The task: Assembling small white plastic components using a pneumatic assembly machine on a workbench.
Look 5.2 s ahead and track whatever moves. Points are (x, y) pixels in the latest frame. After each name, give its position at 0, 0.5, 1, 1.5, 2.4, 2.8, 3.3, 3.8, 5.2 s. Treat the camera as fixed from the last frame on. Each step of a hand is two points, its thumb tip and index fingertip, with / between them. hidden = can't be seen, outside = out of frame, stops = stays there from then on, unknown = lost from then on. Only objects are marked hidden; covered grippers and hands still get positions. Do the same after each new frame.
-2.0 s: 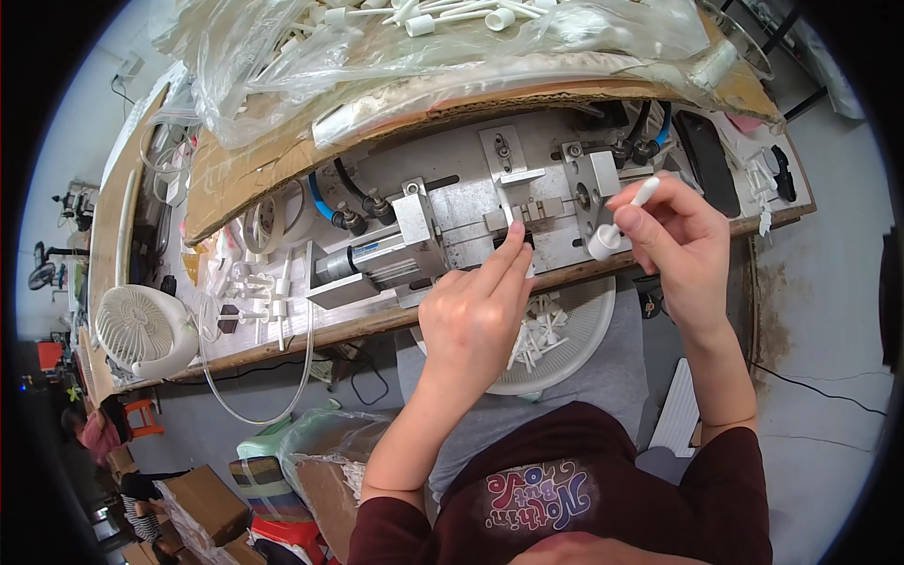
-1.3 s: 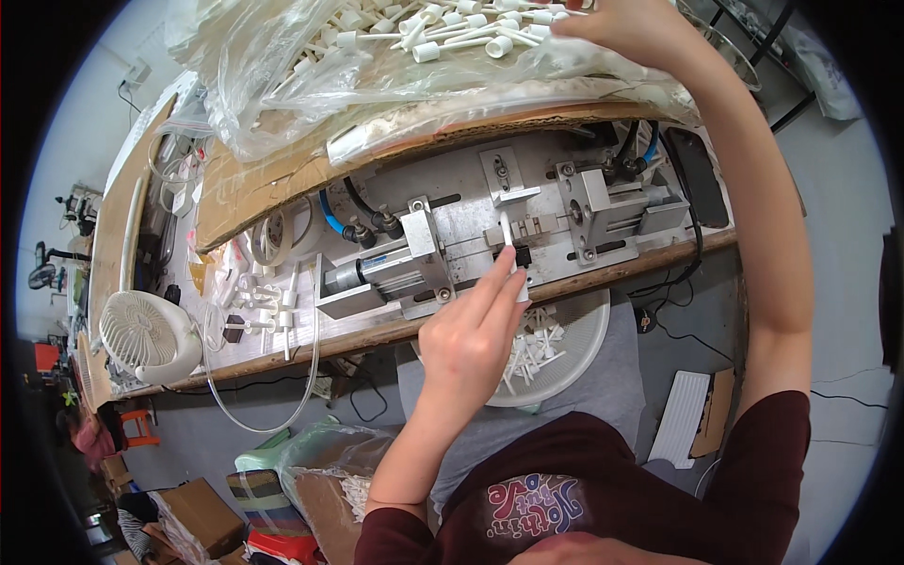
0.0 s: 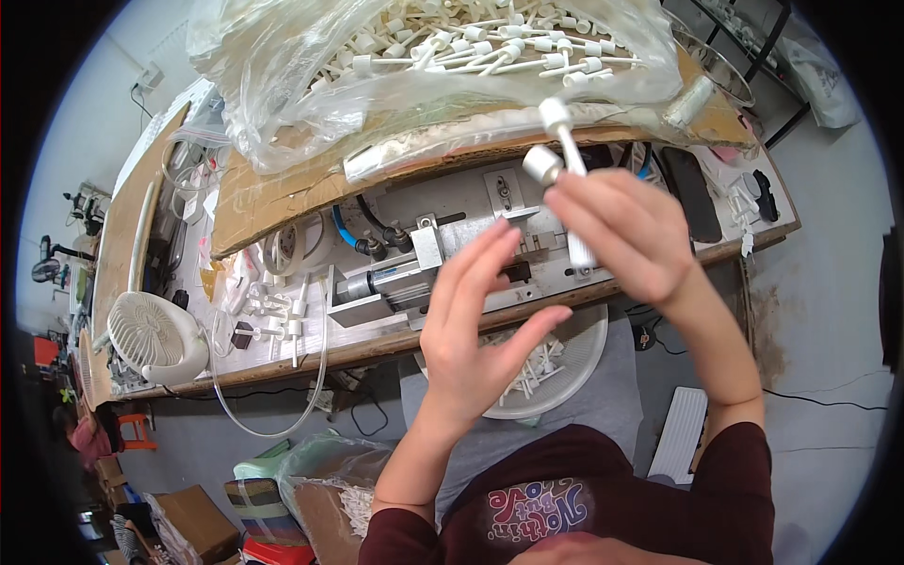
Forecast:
white plastic capped stem: (578, 243) (553, 327) (534, 340) (519, 309) (515, 267) hidden hidden hidden hidden
white plastic capped stem: (544, 165) (521, 290) (542, 267) (562, 244) (568, 334) (508, 247) (515, 261) hidden hidden
white plastic capped stem: (562, 134) (602, 277) (593, 298) (637, 259) (619, 278) (630, 255) (569, 275) (505, 240) hidden
white plastic capped stem: hidden hidden hidden hidden hidden hidden hidden (434, 69) (510, 240)
left hand: (552, 309)/(509, 232) (531, 360)/(537, 321) (534, 363)/(535, 322) (529, 365)/(519, 330) (554, 372)/(561, 329) (522, 309)/(521, 286) (522, 263)/(516, 237) (438, 85)/(425, 70) (520, 309)/(519, 280)
right hand: (572, 221)/(567, 194) (560, 303)/(561, 285) (554, 330)/(551, 313) (598, 264)/(597, 250) (618, 269)/(603, 263) (682, 255)/(613, 219) (567, 319)/(576, 285) (528, 309)/(525, 294) (603, 83)/(586, 64)

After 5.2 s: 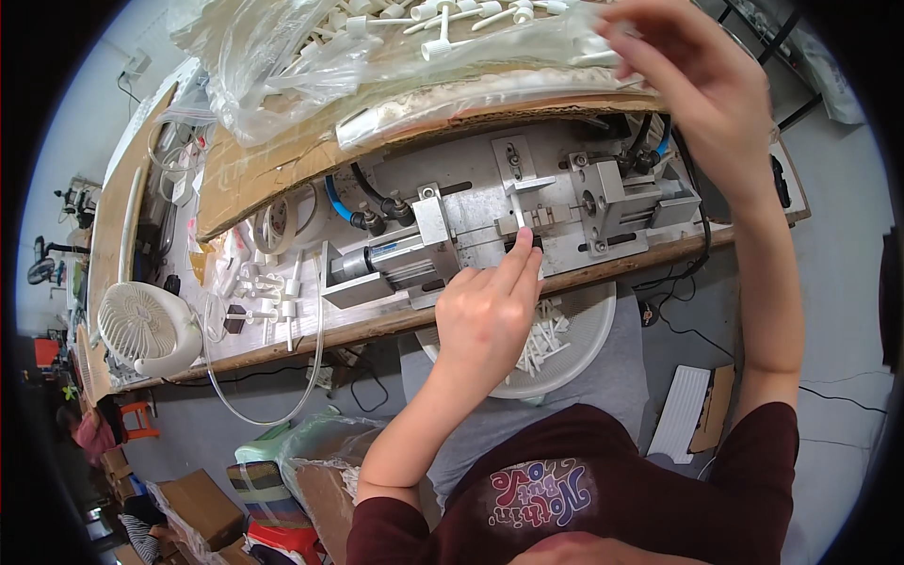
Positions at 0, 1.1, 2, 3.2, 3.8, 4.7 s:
white plastic capped stem: hidden (643, 287) (574, 339) (515, 211) hidden hidden
white plastic capped stem: hidden hidden hidden hidden (454, 26) (577, 317)
left hand: (530, 286)/(529, 255) (605, 350)/(613, 303) (550, 406)/(554, 377) (529, 282)/(533, 255) (556, 380)/(555, 333) (538, 306)/(528, 265)
right hand: (630, 45)/(610, 24) (670, 266)/(657, 259) (583, 302)/(580, 307) (539, 6)/outside (469, 21)/(454, 15) (556, 300)/(540, 250)

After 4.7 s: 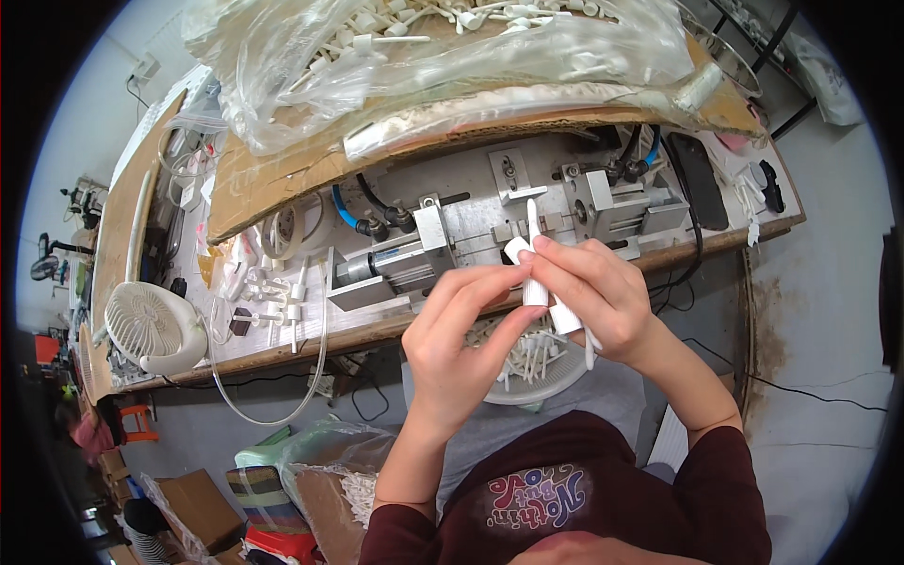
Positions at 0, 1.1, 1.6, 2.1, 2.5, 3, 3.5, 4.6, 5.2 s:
white plastic capped stem: (534, 261) (512, 224) (521, 286) hidden hidden hidden hidden hidden hidden
white plastic capped stem: hidden (591, 283) (539, 317) (514, 233) (512, 224) hidden hidden hidden hidden
white plastic capped stem: hidden (642, 267) (633, 248) (635, 275) (597, 301) (513, 231) (515, 239) hidden hidden
white plastic capped stem: hidden (675, 270) (674, 253) (682, 298) (613, 342) (608, 272) (593, 287) (518, 247) hidden
white plastic capped stem: (568, 319) (673, 311) (671, 300) (666, 330) (630, 364) (646, 316) (641, 291) (546, 270) (511, 218)
left hand: (532, 309)/(521, 269) (523, 295)/(526, 265) (532, 341)/(533, 318) (523, 298)/(529, 268) (532, 300)/(531, 267) (525, 302)/(528, 271) (547, 314)/(551, 278) (551, 321)/(552, 284) (529, 291)/(526, 265)
right hand: (549, 304)/(532, 255) (614, 278)/(600, 268) (608, 256)/(592, 252) (603, 281)/(606, 257) (593, 306)/(594, 277) (583, 282)/(587, 257) (583, 272)/(588, 292) (573, 202)/(566, 208) (552, 56)/(503, 34)

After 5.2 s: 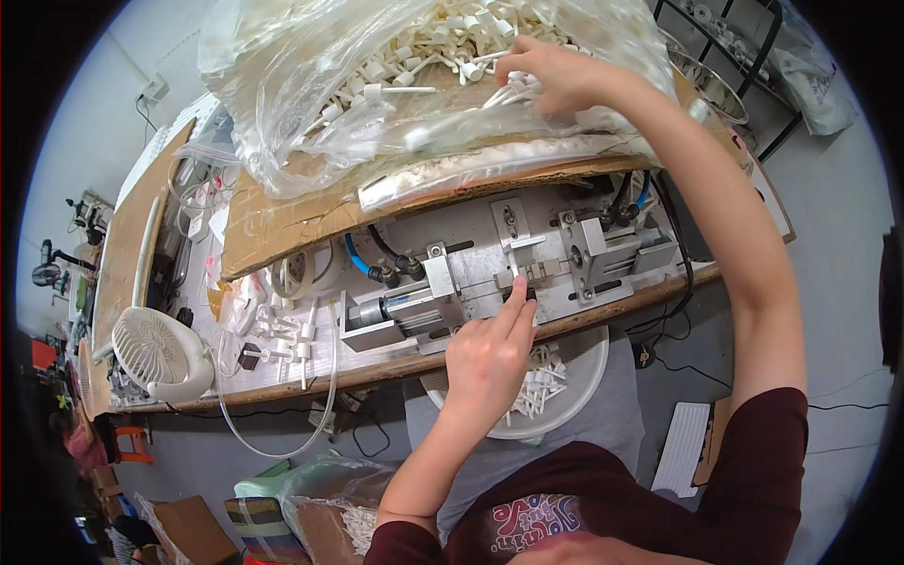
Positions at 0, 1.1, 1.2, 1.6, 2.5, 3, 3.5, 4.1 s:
white plastic capped stem: hidden (418, 172) (451, 195) (531, 290) (515, 267) (518, 289) (515, 269) hidden
white plastic capped stem: hidden hidden hidden (528, 114) (594, 130) (612, 298) (574, 296) (516, 270)
left hand: (530, 331)/(528, 307) (438, 177)/(433, 148) (464, 225)/(457, 174) (535, 341)/(535, 311) (538, 329)/(533, 300) (530, 340)/(528, 315) (535, 324)/(531, 298) (517, 124)/(481, 116)
right hand: (550, 103)/(503, 82) (585, 93)/(560, 63) (598, 92)/(576, 69) (545, 128)/(535, 108) (595, 163)/(598, 143) (577, 316)/(572, 274) (576, 336)/(579, 302) (544, 334)/(538, 317)

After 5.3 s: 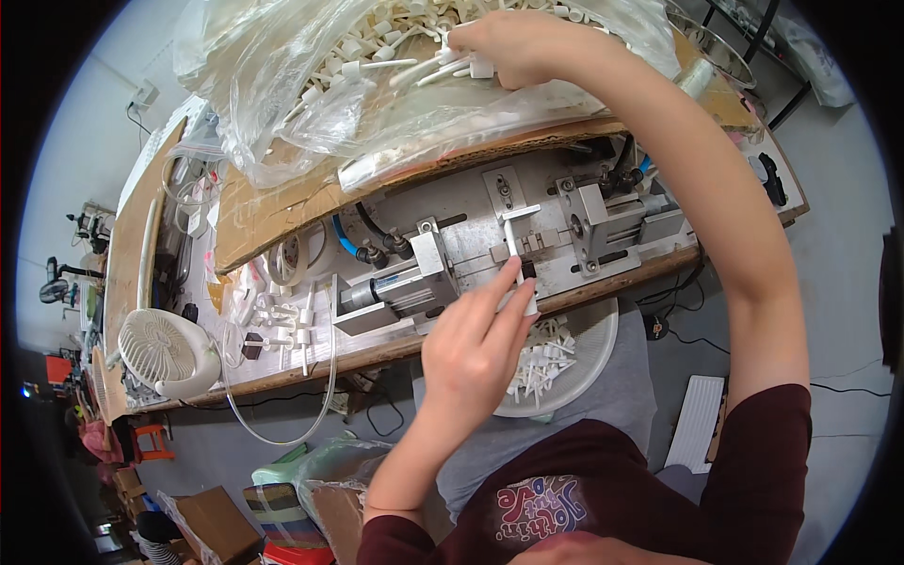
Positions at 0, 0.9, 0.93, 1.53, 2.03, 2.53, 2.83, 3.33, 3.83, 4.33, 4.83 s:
white plastic capped stem: hidden (532, 262) (540, 266) (512, 250) (516, 266) hidden hidden hidden hidden hidden hidden
white plastic capped stem: hidden (555, 270) (557, 286) (575, 308) (572, 326) (511, 244) (512, 245) hidden hidden hidden hidden
white plastic capped stem: hidden (571, 155) (570, 172) (610, 231) (605, 241) (600, 273) (594, 285) (514, 261) (509, 240) hidden hidden
white plastic capped stem: (473, 64) (585, 268) (585, 281) (605, 319) (600, 326) (607, 335) (601, 342) (610, 306) (623, 254) (512, 249) (520, 265)
left hand: (524, 315)/(526, 287) (539, 304)/(522, 263) (539, 310)/(525, 271) (529, 314)/(530, 289) (555, 341)/(561, 307) (527, 307)/(530, 283) (539, 315)/(537, 285) (536, 319)/(534, 292) (527, 304)/(527, 280) (540, 392)/(535, 361) (431, 32)/(415, 1)
right hand: (496, 66)/(488, 57) (562, 183)/(545, 195) (558, 203)/(542, 216) (589, 267)/(578, 269) (584, 273)/(575, 280) (581, 286)/(566, 299) (571, 304)/(571, 317) (588, 288)/(583, 280) (663, 259)/(619, 220) (540, 320)/(542, 306) (542, 174)/(539, 148)

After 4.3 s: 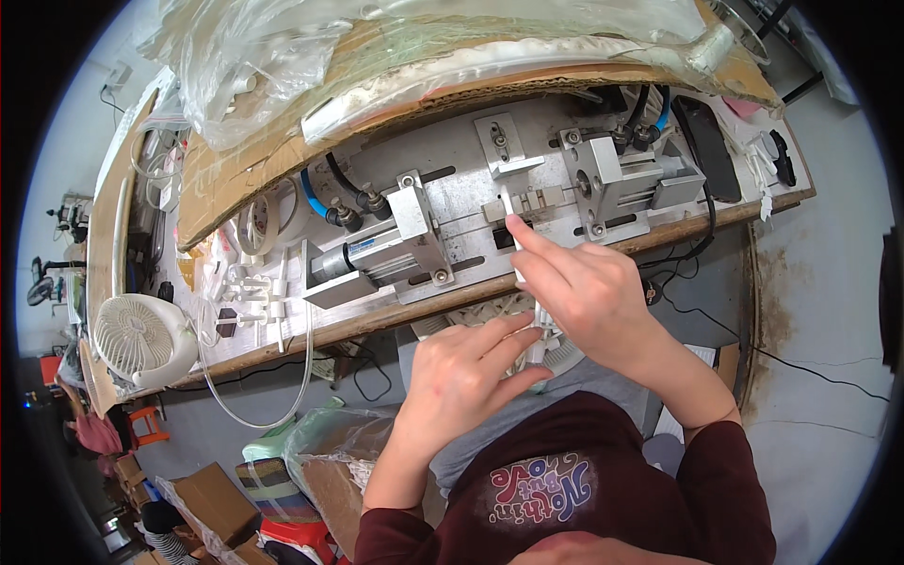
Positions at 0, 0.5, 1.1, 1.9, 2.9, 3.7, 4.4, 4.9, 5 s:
white plastic capped stem: (508, 206) (521, 226) hidden hidden hidden hidden hidden hidden hidden
white plastic capped stem: hidden hidden hidden (353, 61) (505, 193) hidden hidden hidden hidden
white plastic capped stem: hidden hidden hidden hidden (554, 51) (507, 195) hidden hidden hidden
white plastic capped stem: hidden hidden hidden hidden hidden (472, 31) (511, 215) (508, 205) (506, 213)
white plastic capped stem: hidden hidden hidden hidden hidden hidden (533, 30) (564, 12) (555, 168)
left hand: (537, 368)/(532, 335) outside (470, 8)/outside (367, 66)/(353, 38) (522, 273)/(520, 247) (459, 37)/(441, 22) (525, 288)/(526, 259) (528, 270)/(521, 233) (519, 263)/(513, 219)
right hand: (539, 288)/(542, 272) (551, 117)/(547, 87) outside (518, 31)/outside (567, 95)/(551, 61) (535, 275)/(536, 259) (523, 32)/(529, 18) (602, 41)/(570, 6) (596, 156)/(568, 116)

